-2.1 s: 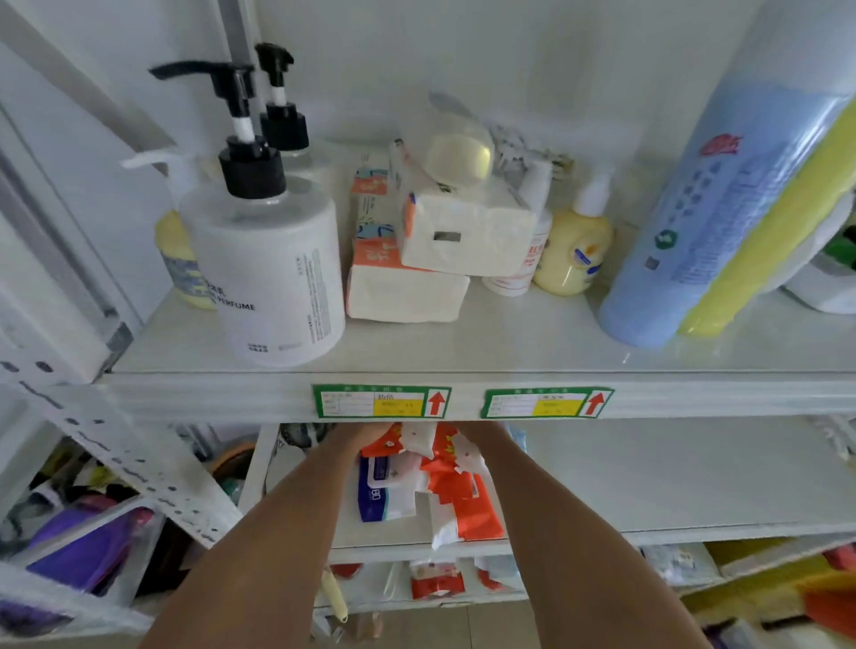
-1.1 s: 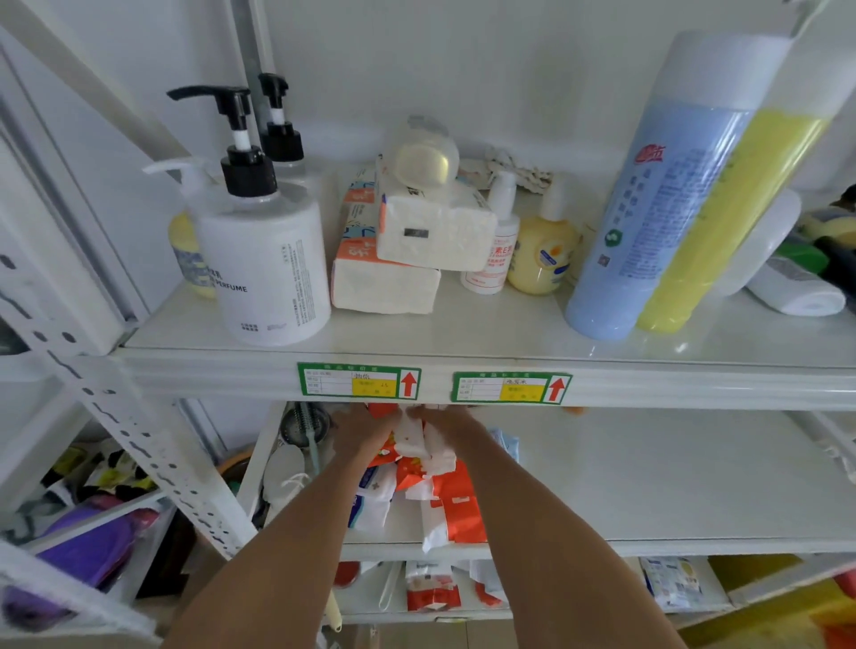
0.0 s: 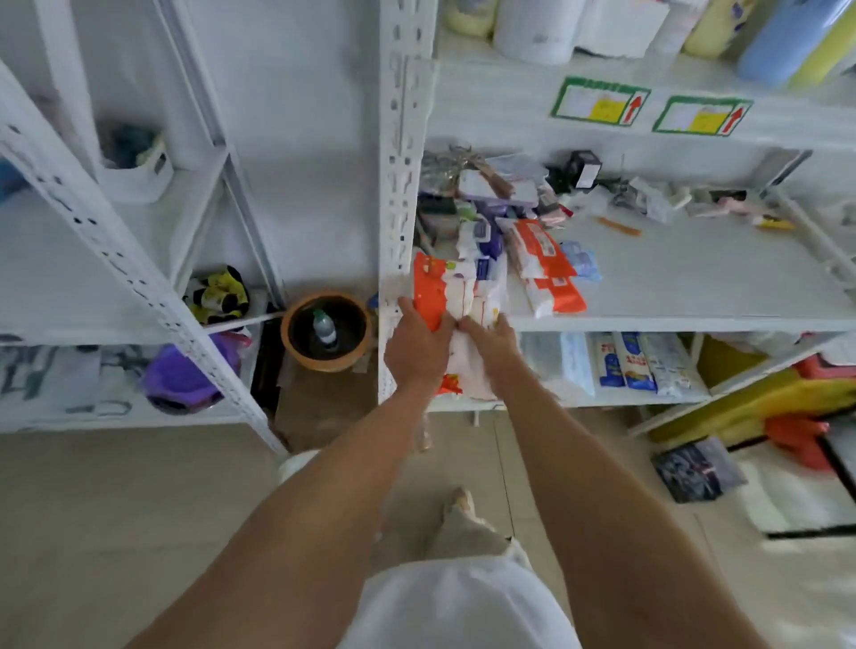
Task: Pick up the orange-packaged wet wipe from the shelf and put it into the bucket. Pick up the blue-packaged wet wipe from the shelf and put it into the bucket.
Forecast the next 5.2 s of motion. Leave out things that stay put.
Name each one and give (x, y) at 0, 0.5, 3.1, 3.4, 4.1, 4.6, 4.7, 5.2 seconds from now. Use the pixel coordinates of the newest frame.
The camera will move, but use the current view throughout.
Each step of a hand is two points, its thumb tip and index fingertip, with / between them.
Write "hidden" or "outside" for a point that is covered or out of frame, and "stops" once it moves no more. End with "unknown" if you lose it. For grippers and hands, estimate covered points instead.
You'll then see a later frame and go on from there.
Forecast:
orange and white wet wipe pack: (441, 305) (330, 415) hidden hidden (305, 473) stops
orange and white wet wipe pack: (476, 328) (351, 430) hidden hidden hidden hidden hidden (337, 460)
dark blue and white wet wipe pack: (481, 241) (481, 241) hidden (467, 270) (462, 267) (454, 297) (453, 311) (403, 383)
dark blue and white wet wipe pack: (490, 273) (490, 273) (490, 273) (490, 273) (480, 296) (476, 345) (463, 360) (368, 442)
left hand: (448, 307)/(413, 302) (321, 411)/(293, 410) unknown
right hand: (452, 314)/(468, 313) (327, 423)/(339, 418) unknown

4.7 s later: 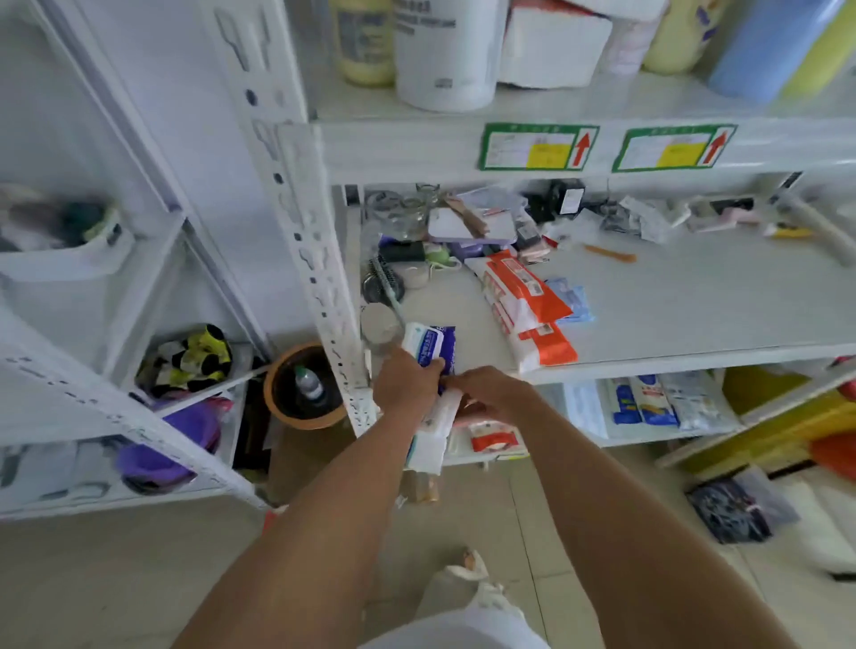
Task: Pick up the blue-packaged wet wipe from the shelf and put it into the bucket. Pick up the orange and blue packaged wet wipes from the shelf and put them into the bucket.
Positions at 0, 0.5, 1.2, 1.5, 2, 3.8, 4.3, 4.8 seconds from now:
dark blue and white wet wipe pack: (431, 368) (336, 468) (235, 581) (255, 566) (260, 552) hidden hidden hidden
dark blue and white wet wipe pack: (428, 444) (324, 558) (273, 601) (297, 571) (297, 567) hidden hidden hidden
bright orange wet wipe packs: (527, 305) (527, 305) hidden hidden hidden hidden hidden (503, 318)
left hand: (441, 358)/(402, 354) (337, 464)/(307, 450) (241, 584)/(217, 590) (258, 581)/(240, 581) (266, 566)/(263, 560) unknown
right hand: (440, 386)/(444, 400) (341, 498)/(343, 498) (282, 573)/(296, 568) (305, 557)/(313, 550) (313, 562)/(325, 549) (566, 273)/(579, 285) unknown

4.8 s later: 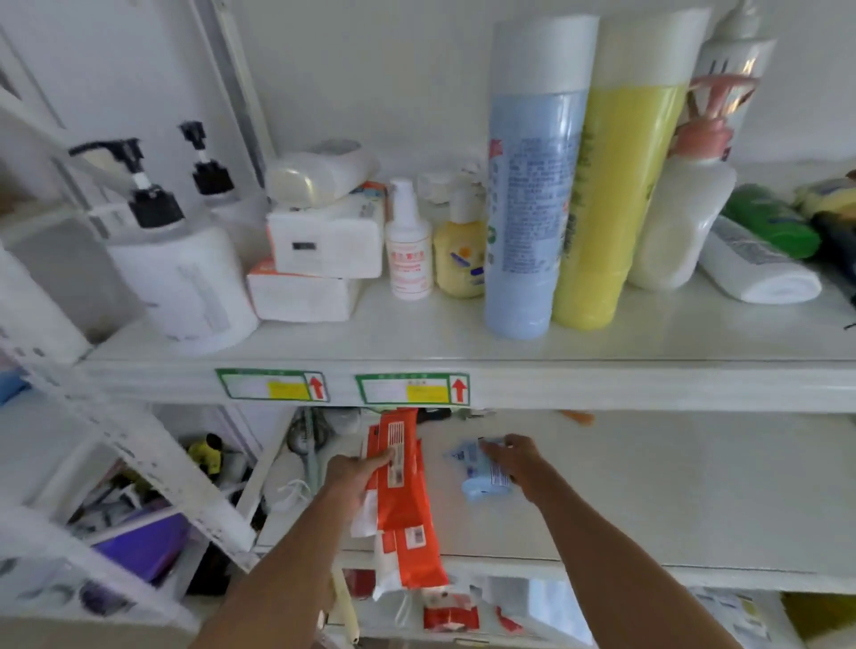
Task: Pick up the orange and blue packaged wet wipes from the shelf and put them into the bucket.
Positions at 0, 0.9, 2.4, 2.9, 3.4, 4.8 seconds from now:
bright orange wet wipe packs: (399, 488) outside outside outside outside outside
small light blue wipe packet: (481, 464) outside outside outside outside outside
left hand: (405, 459)/(386, 469) outside outside outside outside outside
right hand: (480, 451)/(490, 459) outside outside outside outside outside

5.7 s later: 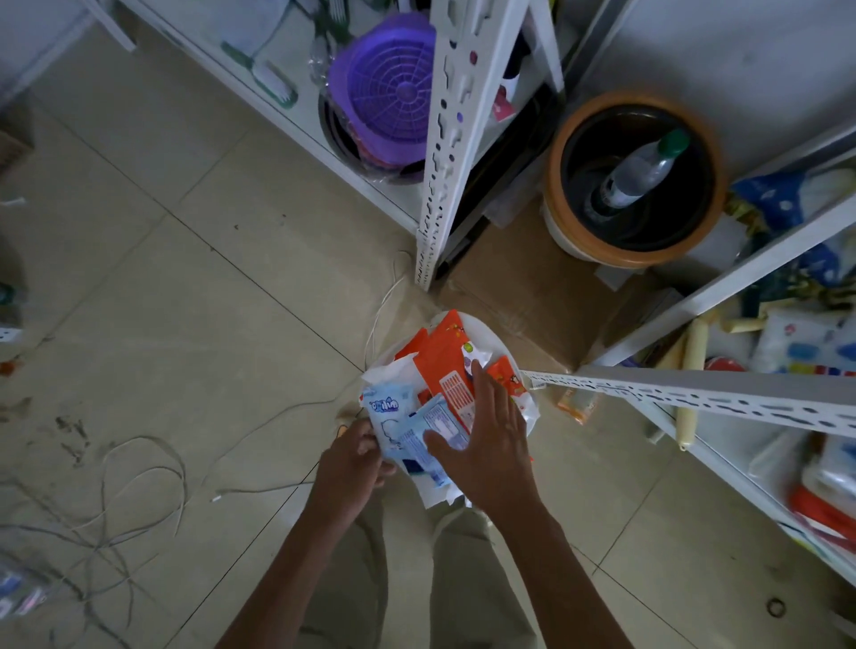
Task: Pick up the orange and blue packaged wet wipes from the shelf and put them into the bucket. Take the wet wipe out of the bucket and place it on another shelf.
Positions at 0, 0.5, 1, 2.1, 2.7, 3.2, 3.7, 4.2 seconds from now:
bright orange wet wipe packs: (445, 368) (441, 376) (445, 402) stops
small light blue wipe packet: (391, 412) (366, 424) (463, 415) (464, 418) (464, 418) (464, 418) (464, 418) (459, 428)
small light blue wipe packet: (435, 435) (448, 432) (470, 467) hidden hidden hidden hidden hidden
left hand: (384, 436)/(388, 432) (371, 444)/(361, 445) (457, 432)/(439, 440) unknown
right hand: (424, 422)/(472, 368) (452, 413)/(482, 374) (540, 420)/(529, 401) unknown

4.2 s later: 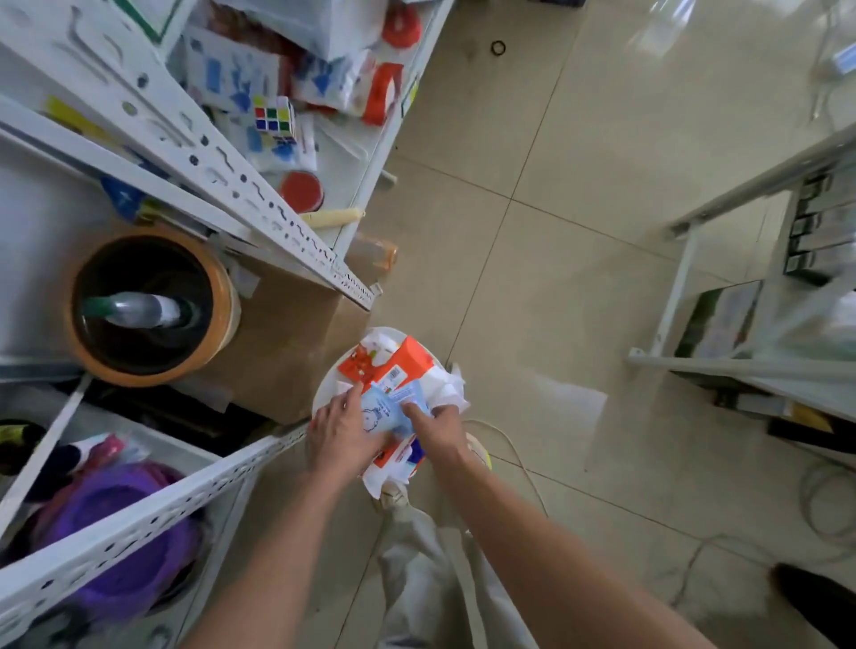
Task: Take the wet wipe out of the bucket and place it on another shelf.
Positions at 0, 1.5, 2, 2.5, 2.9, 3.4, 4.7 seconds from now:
orange and white wet wipe pack: (361, 368) hidden hidden hidden outside stops
dark blue and white wet wipe pack: (412, 455) (412, 455) hidden hidden hidden hidden (421, 440)
bright orange wet wipe packs: (399, 375) (399, 375) hidden hidden hidden hidden (395, 411)
small light blue wipe packet: (389, 409) hidden hidden outside stops

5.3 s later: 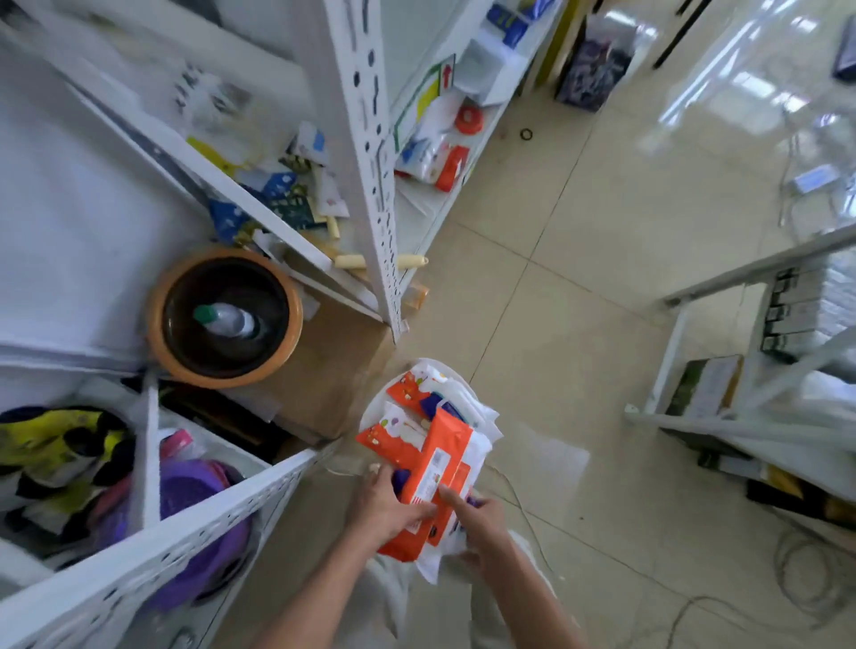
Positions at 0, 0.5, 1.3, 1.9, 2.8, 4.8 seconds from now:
dark blue and white wet wipe pack: (448, 506) outside outside outside stops
bright orange wet wipe packs: (432, 479) (243, 583) outside stops

